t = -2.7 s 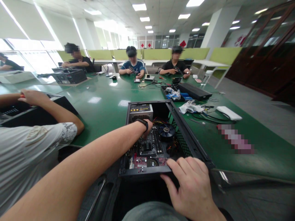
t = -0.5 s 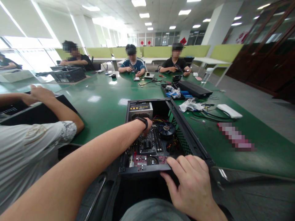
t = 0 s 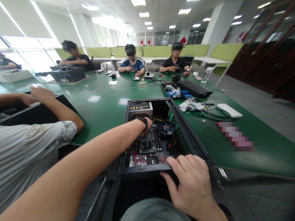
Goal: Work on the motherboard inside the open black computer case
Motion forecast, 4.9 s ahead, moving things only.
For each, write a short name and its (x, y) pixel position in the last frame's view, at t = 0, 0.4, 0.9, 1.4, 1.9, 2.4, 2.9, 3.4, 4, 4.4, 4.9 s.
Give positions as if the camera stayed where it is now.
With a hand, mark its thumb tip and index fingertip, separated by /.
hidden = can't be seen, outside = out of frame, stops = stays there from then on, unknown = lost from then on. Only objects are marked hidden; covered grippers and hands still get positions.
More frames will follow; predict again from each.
left hand: (143, 138)/(146, 130) (143, 138)/(146, 131) (142, 138)/(146, 131) (143, 137)/(146, 131) (143, 138)/(145, 132) (145, 139)/(147, 131) (143, 139)/(147, 130) (143, 138)/(146, 131) (142, 139)/(146, 131) (145, 138)/(146, 131) (154, 127)/(151, 123)
right hand: (167, 170)/(167, 161) (167, 170)/(166, 161) (166, 170)/(166, 160) (167, 170)/(167, 160) (166, 170)/(166, 161) (166, 171)/(167, 161) (166, 171)/(167, 162) (166, 172)/(167, 162) (166, 171)/(167, 162) (166, 171)/(167, 162) (163, 163)/(166, 156)

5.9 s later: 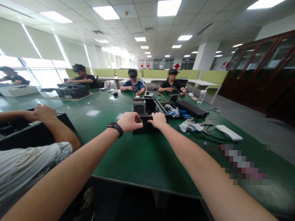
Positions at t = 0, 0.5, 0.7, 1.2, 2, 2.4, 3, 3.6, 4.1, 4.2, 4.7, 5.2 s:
open black computer case: (148, 115) (152, 129) (154, 143) (161, 167) (163, 167) (162, 166) (162, 166) (162, 165) (161, 165) (162, 165) (158, 154) (150, 119)
left hand: (142, 124)/(139, 123) (143, 128)/(141, 125) (144, 139)/(142, 136) (145, 163)/(146, 154) (144, 167)/(146, 159) (144, 168)/(146, 158) (144, 167)/(146, 157) (145, 168)/(147, 158) (144, 166)/(145, 157) (145, 166)/(145, 156) (152, 143)/(150, 138) (145, 123)/(144, 120)
right hand: (150, 120)/(153, 115) (151, 140)/(157, 137) (156, 161)/(162, 158) (172, 218)/(175, 212) (171, 220)/(174, 211) (171, 220)/(175, 212) (171, 220)/(175, 211) (171, 220)/(175, 211) (171, 220)/(175, 211) (170, 220)/(175, 210) (164, 187)/(171, 182) (151, 124)/(156, 120)

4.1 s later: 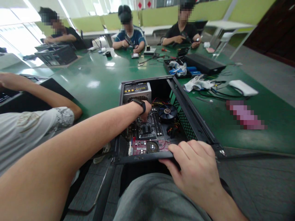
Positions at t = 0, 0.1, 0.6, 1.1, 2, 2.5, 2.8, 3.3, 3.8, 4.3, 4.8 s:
open black computer case: (159, 118) (159, 119) (156, 109) (149, 77) (154, 95) (161, 114) stops
left hand: (143, 123)/(145, 116) (144, 122)/(145, 115) (151, 101)/(149, 97) (142, 78)/(139, 74) (144, 92)/(142, 88) (146, 117)/(148, 111) (144, 118)/(146, 113) (145, 119)/(146, 112) (144, 119)/(146, 112) stops
right hand: (165, 157)/(170, 152) (164, 158)/(169, 151) (160, 136)/(168, 132) (150, 82)/(157, 77) (156, 110)/(164, 107) (166, 147)/(171, 142) stops

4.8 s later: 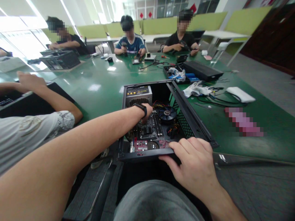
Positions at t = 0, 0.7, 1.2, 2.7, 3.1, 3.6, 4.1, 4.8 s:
open black computer case: (160, 120) (159, 120) (158, 118) (153, 96) (157, 115) (158, 119) stops
left hand: (142, 124)/(146, 118) (142, 124)/(146, 119) (151, 118)/(152, 112) (144, 94)/(144, 88) (149, 117)/(147, 113) (143, 123)/(143, 117) (144, 122)/(144, 117) (141, 123)/(144, 116)
right hand: (165, 154)/(170, 149) (165, 154)/(170, 149) (164, 149)/(170, 145) (152, 110)/(159, 106) (162, 145)/(167, 140) (164, 152)/(169, 147) stops

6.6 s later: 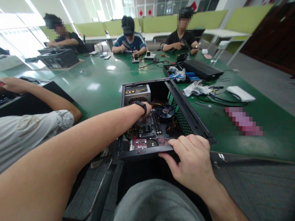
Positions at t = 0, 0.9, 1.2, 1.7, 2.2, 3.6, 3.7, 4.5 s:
open black computer case: (159, 118) (158, 119) (158, 113) (150, 83) (149, 78) (161, 118) stops
left hand: (141, 123)/(145, 116) (148, 123)/(146, 115) (153, 109)/(151, 103) (142, 83)/(140, 78) (137, 88)/(136, 85) (144, 121)/(146, 116) stops
right hand: (164, 152)/(169, 146) (164, 154)/(169, 146) (162, 141)/(169, 136) (152, 88)/(158, 83) (150, 84)/(155, 79) (164, 151)/(169, 147) stops

